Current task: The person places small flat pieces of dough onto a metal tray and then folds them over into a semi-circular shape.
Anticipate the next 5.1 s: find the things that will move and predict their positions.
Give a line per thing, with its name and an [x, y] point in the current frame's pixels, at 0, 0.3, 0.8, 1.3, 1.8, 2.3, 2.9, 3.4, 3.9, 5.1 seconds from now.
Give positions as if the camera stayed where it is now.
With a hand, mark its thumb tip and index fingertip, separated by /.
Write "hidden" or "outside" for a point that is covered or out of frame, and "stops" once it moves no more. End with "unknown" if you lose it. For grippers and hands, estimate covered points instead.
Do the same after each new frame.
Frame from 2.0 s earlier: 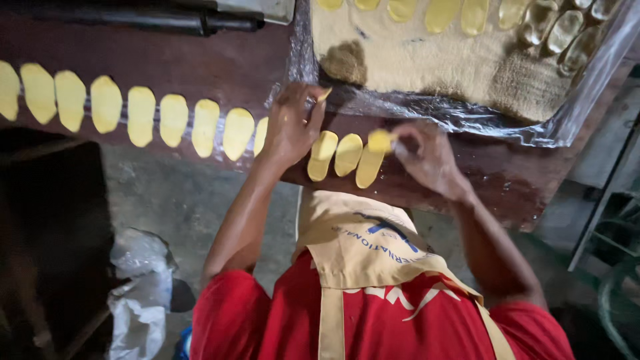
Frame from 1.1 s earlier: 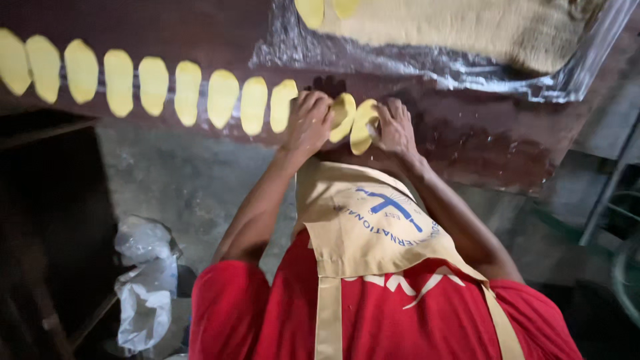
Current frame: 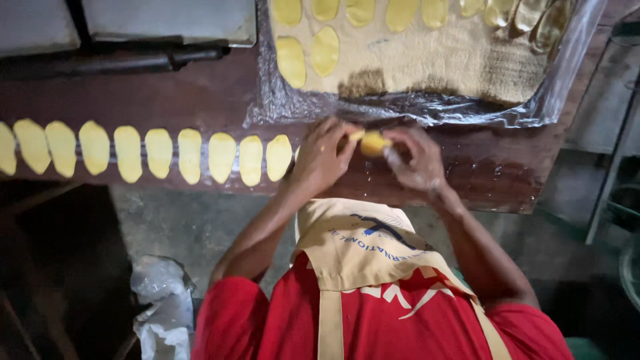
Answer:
flat oval yellow dough piece: [356, 135] [356, 55] [350, 57] stops
flat oval yellow dough piece: [374, 144] [390, 52] [377, 57] stops
flat oval yellow dough piece: [279, 157] [279, 157] [279, 157] [294, 143] [287, 159] [361, 131] [401, 51] stops
flat oval yellow dough piece: [308, 172] [308, 172] [308, 172] [314, 171] [303, 177] [392, 128] [437, 54] stops
left hand: [353, 142]/[353, 137] [359, 82]/[361, 79] [304, 181]/[296, 175] [298, 141]/[293, 130] [291, 157]/[288, 154] [355, 137]/[359, 131] [311, 64]/[311, 61] [292, 22]/[304, 40] [298, 51]/[297, 47] [207, 77]/[196, 63]
right hand: [384, 151]/[383, 136] [371, 85]/[375, 77] [367, 182]/[368, 172] [322, 159]/[320, 146] [306, 171]/[308, 164] [398, 132]/[399, 124] [417, 127]/[421, 122] [409, 130]/[412, 124] [398, 126]/[399, 119] [380, 140]/[381, 124]

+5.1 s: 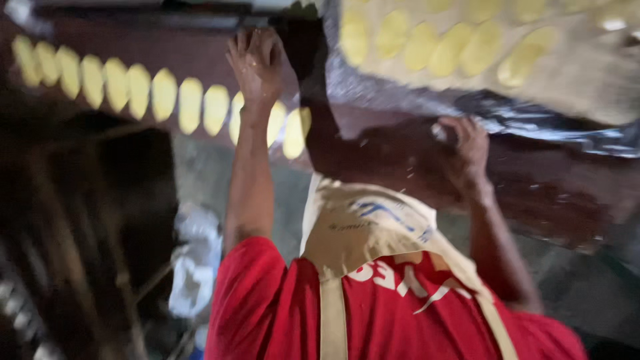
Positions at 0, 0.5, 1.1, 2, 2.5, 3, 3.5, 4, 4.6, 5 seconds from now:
flat oval yellow dough piece: [274, 123] [284, 128] [285, 157] [544, 62] stops
flat oval yellow dough piece: [296, 133] [298, 139] [306, 164] [578, 77] stops
flat oval yellow dough piece: [237, 118] [237, 118] [237, 118] [237, 118] [237, 118] [237, 118] [212, 129] [316, 211] outside outside
left hand: [273, 49]/[265, 34] [289, 109]/[290, 92] [281, 162]/[282, 156] [522, 109]/[542, 92] [431, 149]/[435, 138] [228, 169]/[223, 164] [231, 178]/[232, 174] [253, 175]/[245, 183] [302, 197]/[294, 194] [270, 195]/[267, 200]
right hand: [434, 140]/[440, 122] [304, 133]/[304, 132] [313, 159]/[313, 150] [546, 115]/[562, 105] [443, 141]/[450, 135] [272, 131]/[275, 122] [253, 100]/[254, 100] [353, 158]/[352, 148] [568, 108]/[591, 107] [468, 120]/[470, 114]

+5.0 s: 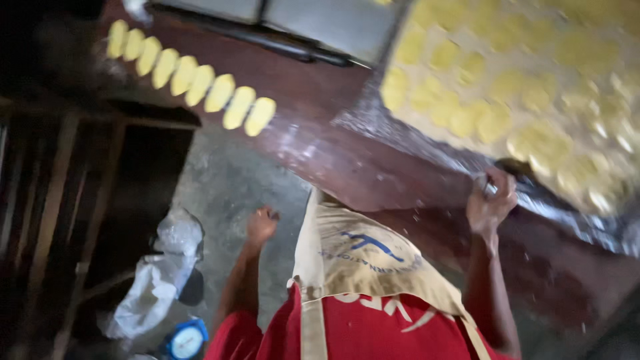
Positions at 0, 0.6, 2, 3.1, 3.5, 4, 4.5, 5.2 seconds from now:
metal baking tray: [215, 7] outside [320, 68] [391, 169] [399, 164] [399, 158] [398, 155] [407, 160]
left hand: [279, 211]/[275, 215] outside [237, 125]/[244, 142] [320, 215]/[313, 225] [318, 196]/[316, 209] [319, 191]/[314, 206] [313, 182]/[307, 200] [275, 190]/[273, 202]
right hand: [483, 174]/[487, 169] [270, 44]/[273, 36] [380, 146]/[377, 148] [438, 244]/[430, 249] [419, 247]/[414, 252] [425, 241]/[421, 250] [421, 237]/[417, 250] [483, 84]/[482, 81]

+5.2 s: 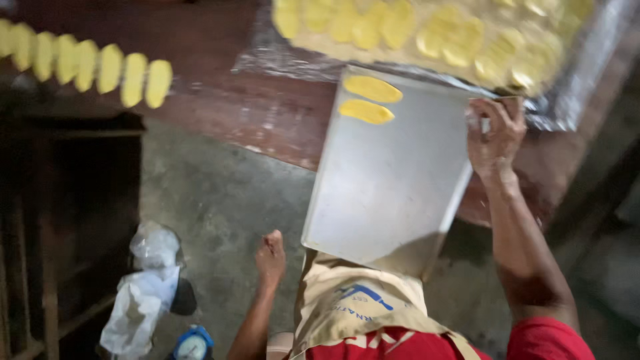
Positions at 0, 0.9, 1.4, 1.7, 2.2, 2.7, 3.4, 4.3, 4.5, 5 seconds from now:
flat oval yellow dough piece: [287, 17] [296, 7] [302, 1] [316, 90] [364, 144] [364, 141] [366, 134] stops
flat oval yellow dough piece: hidden hidden hidden hidden hidden hidden hidden hidden outside [336, 165]
left hand: [275, 235]/[276, 245] [240, 224]/[244, 229] [228, 160]/[238, 162] [296, 96]/[311, 86] [347, 137]/[342, 131] [348, 132]/[342, 126] [338, 132]/[334, 136] [221, 114]/[227, 112] [231, 103]/[235, 106] [324, 167]/[327, 160]
right hand: [473, 107]/[472, 103] outside/[298, 8] outside [320, 84]/[315, 69] [380, 142]/[388, 136] [377, 139]/[383, 137] [378, 115]/[382, 113] outside outside [343, 161]/[347, 151]

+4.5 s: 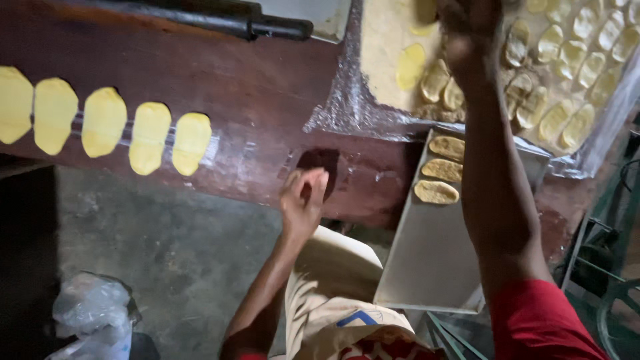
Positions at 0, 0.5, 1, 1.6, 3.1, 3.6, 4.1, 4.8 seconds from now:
flat oval yellow dough piece: [426, 12] [416, 225] [423, 213] [426, 208] stops
flat oval yellow dough piece: hidden hidden hidden hidden hidden hidden [399, 113] [422, 239]
left hand: [325, 178]/[322, 178] [417, 234]/[411, 222] [415, 212]/[410, 213] [414, 204]/[405, 208] [299, 183]/[295, 182] [286, 177]/[287, 178] [348, 185]/[345, 159] [404, 238]/[401, 240]
right hand: [446, 10]/[451, 20] [435, 225]/[432, 211] [443, 217]/[446, 212] [451, 213]/[453, 212] [415, 6]/[419, 4] unknown

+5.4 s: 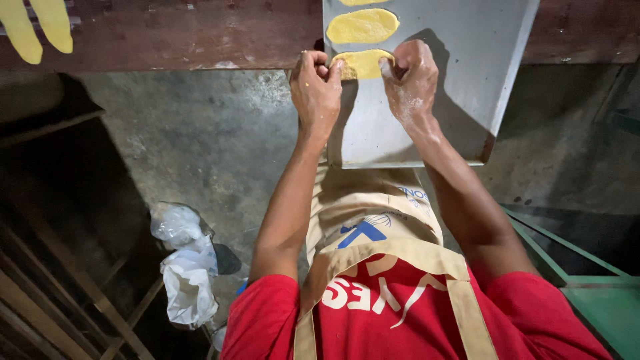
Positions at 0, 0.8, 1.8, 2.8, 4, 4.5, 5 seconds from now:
flat oval yellow dough piece: outside outside [317, 51] [350, 103] [326, 97] stops
flat oval yellow dough piece: [362, 64] [348, 74] stops
left hand: [337, 63]/[330, 68] [242, 49]/[247, 53] [288, 57]/[290, 32] [333, 99]/[325, 107] [217, 79]/[220, 89] [206, 71]/[214, 86] [208, 64]/[213, 77]
right hand: [389, 59]/[397, 62] outside [332, 21]/[331, 20] [372, 96]/[379, 96] outside unknown

